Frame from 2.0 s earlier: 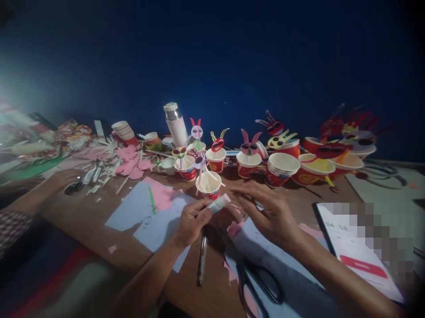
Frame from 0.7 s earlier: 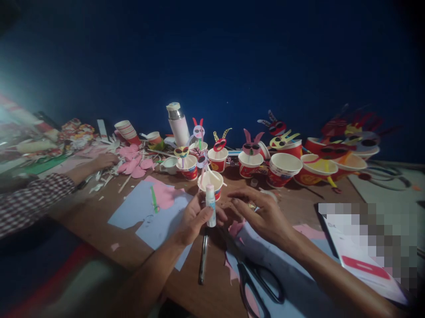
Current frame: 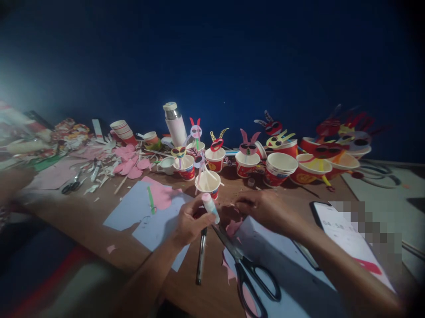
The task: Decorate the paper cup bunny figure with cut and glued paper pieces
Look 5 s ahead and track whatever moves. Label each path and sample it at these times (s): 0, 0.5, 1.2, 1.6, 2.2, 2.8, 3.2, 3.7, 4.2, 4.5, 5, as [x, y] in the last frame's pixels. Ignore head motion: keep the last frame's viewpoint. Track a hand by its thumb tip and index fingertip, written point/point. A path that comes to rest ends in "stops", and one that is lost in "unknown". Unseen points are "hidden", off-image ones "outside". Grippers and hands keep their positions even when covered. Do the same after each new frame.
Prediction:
white glue stick: [211, 208] [218, 213] [227, 217] [229, 216] [229, 218] [228, 221] [227, 220] [228, 221] [228, 220] [229, 221] [223, 215]
clear glue stick cap: hidden hidden hidden [238, 194] [228, 210] [227, 212] [227, 211] [228, 213] [228, 212] [228, 212] [231, 198]
left hand: [215, 214]/[215, 206] [223, 219]/[222, 214] [230, 225]/[234, 215] [230, 226]/[234, 219] [229, 226]/[231, 220] [233, 227]/[234, 224] [233, 226]/[233, 222] [235, 228]/[233, 224] [233, 227]/[232, 220] [234, 230]/[233, 220] [228, 221]/[230, 216]
right hand: [240, 204]/[236, 209] [259, 188]/[255, 191] [250, 185]/[251, 182] [241, 195]/[235, 189] [233, 210]/[225, 203] [231, 213]/[225, 211] [233, 211]/[225, 206] [233, 212]/[228, 214] [233, 212]/[225, 210] [235, 209]/[227, 208] [238, 199]/[234, 192]

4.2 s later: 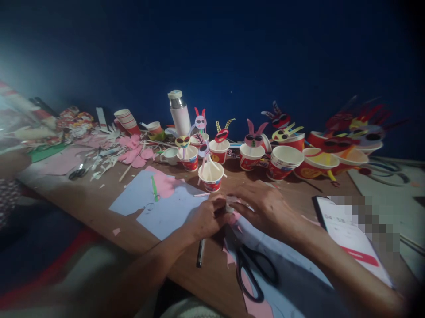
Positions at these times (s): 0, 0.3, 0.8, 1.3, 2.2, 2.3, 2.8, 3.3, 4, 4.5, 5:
white glue stick: [229, 209] [231, 210] [225, 203] [216, 197] [217, 198] [217, 198] [223, 201] [215, 196] [211, 191] stops
clear glue stick cap: [230, 201] [231, 200] [234, 187] [239, 195] [241, 196] [241, 195] [243, 184] [240, 196] hidden hidden hidden
left hand: [234, 216]/[234, 209] [235, 218]/[234, 209] [230, 209]/[232, 205] [220, 200]/[218, 193] [223, 201]/[222, 194] [223, 202]/[222, 195] [228, 211]/[229, 202] [218, 199]/[222, 192] [211, 193]/[216, 187] stops
right hand: [236, 201]/[228, 198] [238, 197]/[230, 196] [241, 188]/[237, 181] [241, 195]/[237, 191] [242, 196]/[242, 194] [240, 194]/[240, 191] [244, 188]/[237, 184] [230, 201]/[232, 206] [222, 206]/[224, 208] [223, 205]/[224, 208] [222, 207]/[223, 205]

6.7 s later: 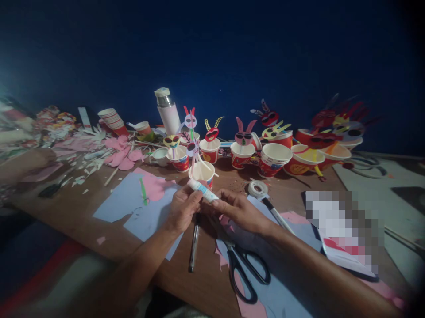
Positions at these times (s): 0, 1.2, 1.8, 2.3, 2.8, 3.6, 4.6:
white glue stick: [204, 191] [202, 191] [214, 199] [214, 202] [212, 201] [214, 207] [224, 197]
clear glue stick cap: hidden hidden [228, 193] [228, 191] [229, 191] [225, 202] [234, 191]
left hand: [202, 191]/[205, 187] [200, 189]/[204, 186] [218, 205]/[220, 204] [219, 207]/[224, 195] [217, 205]/[223, 195] [220, 211]/[225, 204] [200, 188]/[212, 187]
right hand: [213, 202]/[214, 208] [212, 206]/[219, 207] [231, 198]/[221, 189] [229, 189]/[225, 190] [233, 193]/[224, 188] [230, 203]/[225, 200] [237, 189]/[235, 190]

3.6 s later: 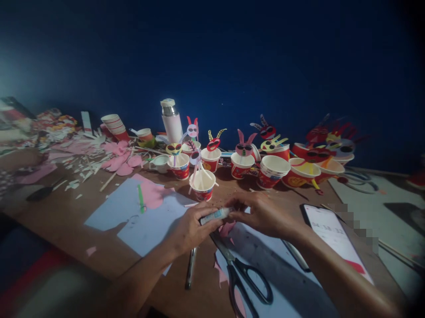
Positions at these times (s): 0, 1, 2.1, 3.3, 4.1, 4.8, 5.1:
white glue stick: [214, 216] [225, 206] [227, 192] stops
clear glue stick cap: [226, 212] [236, 200] [235, 188] stops
small red paper piece: hidden hidden hidden [217, 207] [217, 210] [228, 200] [234, 195]
left hand: [222, 221]/[226, 214] [203, 196]/[214, 195] [202, 196]/[219, 205] [212, 210]/[213, 207] [214, 210]/[210, 214] [191, 193]/[193, 199] [181, 188]/[182, 189]
right hand: [232, 213]/[227, 210] [239, 199]/[236, 200] [210, 230]/[207, 233] [218, 207]/[217, 203] [224, 204]/[220, 202] [232, 198]/[231, 202] [237, 191]/[236, 194]

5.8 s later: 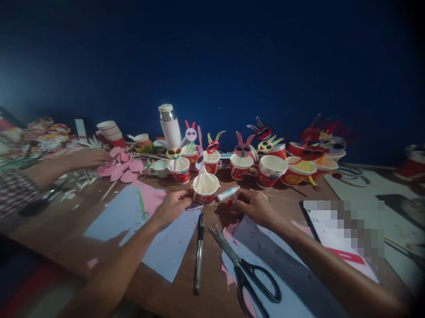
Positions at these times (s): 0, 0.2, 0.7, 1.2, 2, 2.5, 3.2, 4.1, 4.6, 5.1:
white glue stick: [228, 193] [228, 193] [228, 193] [228, 193] [228, 193] [228, 193] [229, 216] [232, 241] [215, 271] [220, 254]
clear glue stick cap: [236, 189] [236, 189] [236, 189] [236, 189] [236, 189] [236, 189] hidden [246, 227] [261, 215] [240, 228]
small red paper piece: [230, 203] [228, 212] [225, 219] [226, 218] hidden hidden hidden [228, 218] stops
left hand: [194, 200]/[200, 195] [197, 199]/[199, 196] [193, 197]/[197, 196] [191, 198]/[195, 193] [177, 190]/[180, 185] [176, 189]/[178, 189] [230, 223]/[224, 207] [222, 239]/[225, 240] [230, 264]/[230, 275] unknown
right hand: [233, 202]/[236, 207] [232, 210]/[232, 215] [234, 217]/[232, 221] [234, 217]/[232, 220] [232, 219]/[225, 220] [234, 201]/[229, 202] [239, 218]/[227, 215] [243, 228]/[238, 227] [255, 221]/[247, 218] [247, 228]/[239, 220]

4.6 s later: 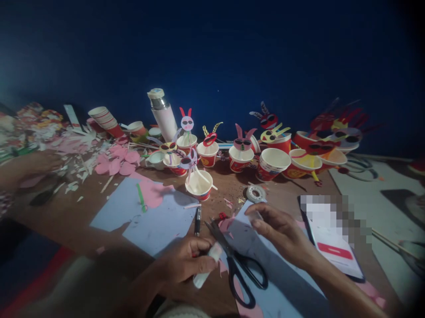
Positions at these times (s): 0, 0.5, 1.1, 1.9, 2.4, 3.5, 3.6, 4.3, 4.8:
white glue stick: [207, 265] [213, 251] [219, 236] [220, 233] [220, 231] [243, 202] [240, 203] [258, 209] [246, 220]
clear glue stick cap: [255, 216] [233, 226] [229, 207] stops
right hand: [248, 223]/[241, 219] [240, 227]/[233, 218] [231, 241]/[224, 258] [236, 233]/[228, 265] [239, 227]/[232, 268] [257, 205]/[253, 207] [254, 206]/[250, 208] [262, 207]/[256, 205] [243, 226]/[239, 214]

